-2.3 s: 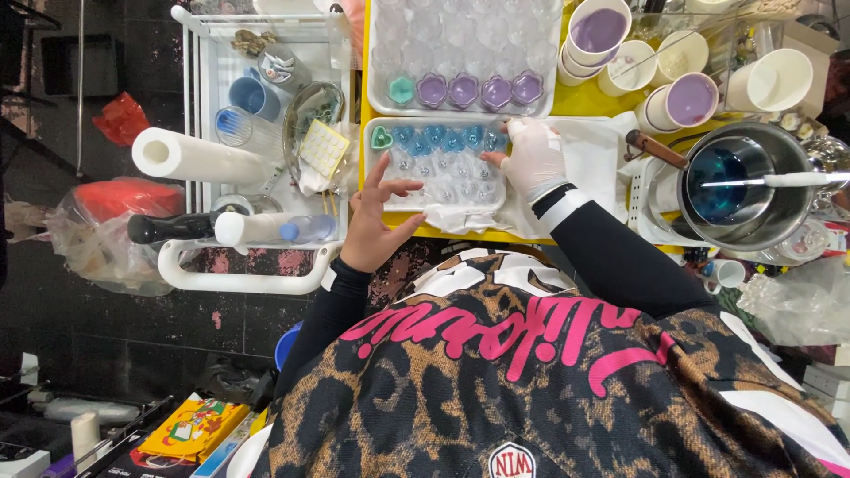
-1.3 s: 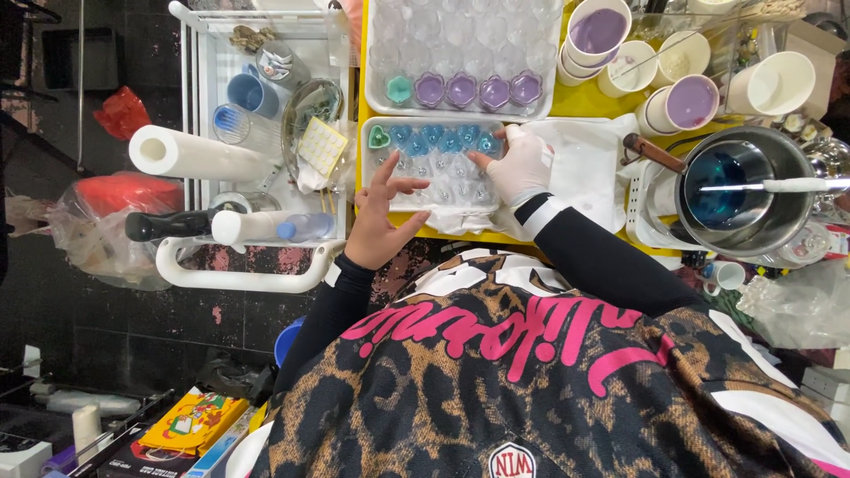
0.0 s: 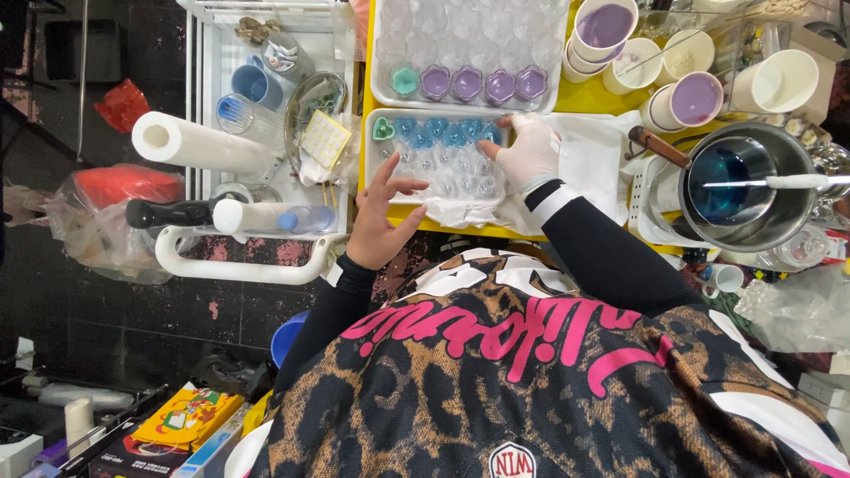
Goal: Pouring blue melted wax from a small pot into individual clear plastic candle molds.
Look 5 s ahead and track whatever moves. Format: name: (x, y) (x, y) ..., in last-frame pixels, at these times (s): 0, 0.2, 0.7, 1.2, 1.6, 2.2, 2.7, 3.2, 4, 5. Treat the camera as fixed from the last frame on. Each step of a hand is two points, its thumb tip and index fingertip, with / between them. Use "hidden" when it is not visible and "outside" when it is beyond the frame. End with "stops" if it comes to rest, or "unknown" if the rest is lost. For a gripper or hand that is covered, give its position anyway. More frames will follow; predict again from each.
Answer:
clear plastic candle mold: (426, 161) (426, 161) (426, 161) (426, 161) (421, 158) (414, 155) (409, 153) (524, 156) hidden (572, 142)
clear plastic candle mold: (406, 157) (406, 157) (406, 157) (406, 157) (395, 159) (377, 163) (363, 167) (438, 168) (540, 146) (545, 140)
left hand: (423, 213)/(395, 155) (421, 212)/(395, 156) (397, 193)/(386, 170) (387, 175)/(377, 156) (383, 164)/(384, 155) (383, 160)/(385, 165) (368, 168)/(365, 168) (439, 172)/(440, 172) (535, 162)/(543, 149) (401, 210)/(395, 196)
right hand: (481, 148)/(502, 127) (487, 142)/(509, 122) (492, 174)/(502, 160) (455, 178)/(458, 168) (424, 162)/(410, 161) (415, 166)/(416, 162) (414, 163)/(412, 157) (518, 162)/(521, 155) (561, 163)/(566, 156) (453, 167)/(451, 167)

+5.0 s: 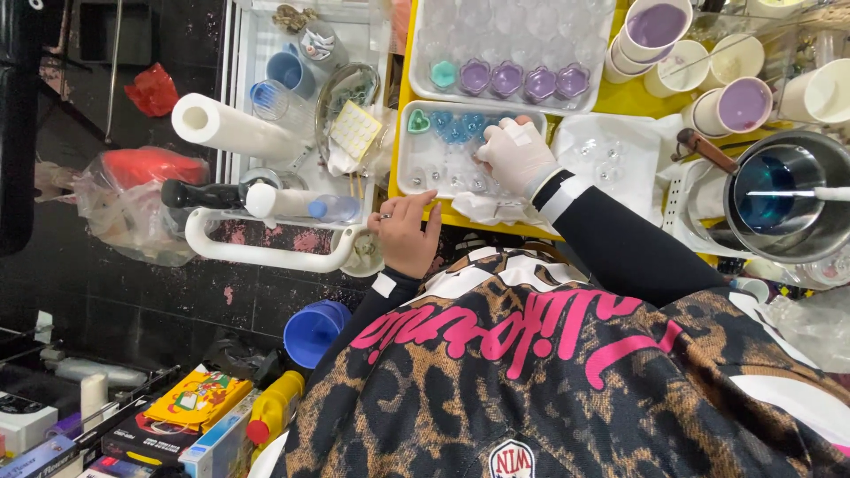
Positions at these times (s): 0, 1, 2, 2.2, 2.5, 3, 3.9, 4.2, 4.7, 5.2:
white probe thermometer: (823, 194) (823, 194) (823, 194) (823, 194) (823, 194) (756, 179) (713, 178) (703, 182) (684, 176) (686, 151)
clear plastic candle mold: (479, 155) (600, 205) (633, 200) stops
clear plastic candle mold: hidden hidden (640, 180) (660, 176) (660, 176) (660, 176) (660, 176) (660, 176) hidden hidden
left hand: (437, 208)/(433, 193) (513, 160)/(497, 166) (559, 191)/(551, 189) (539, 196)/(552, 170) (540, 199)/(562, 169) (570, 185)/(569, 149) (549, 193)/(534, 170) (538, 198)/(520, 174) (530, 190)/(518, 170) (565, 168)/(560, 155)
right hand: (490, 167)/(488, 167) (592, 216)/(590, 209) (644, 234)/(641, 222) (697, 251)/(694, 239) (842, 222)/(834, 211) (808, 190)/outside (814, 182)/(805, 174) (811, 178)/(799, 170) (797, 177)/(786, 169) outside

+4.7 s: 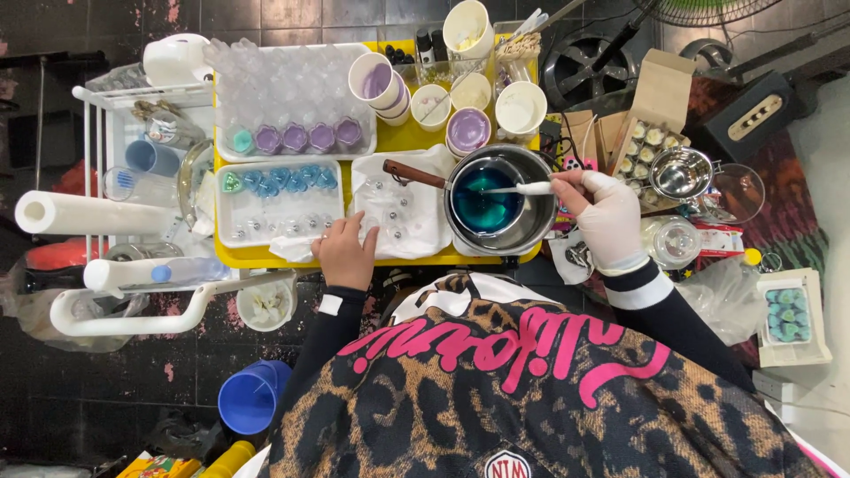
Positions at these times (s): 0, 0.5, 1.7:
white probe thermometer: (531, 189) (533, 165) (533, 165)
long metal tool: (558, 16) (558, 16) outside
left hand: (376, 229)/(362, 213) (397, 205)/(392, 194) (410, 178)/(407, 174)
right hand: (557, 183)/(552, 177) (653, 57)/(652, 51) outside

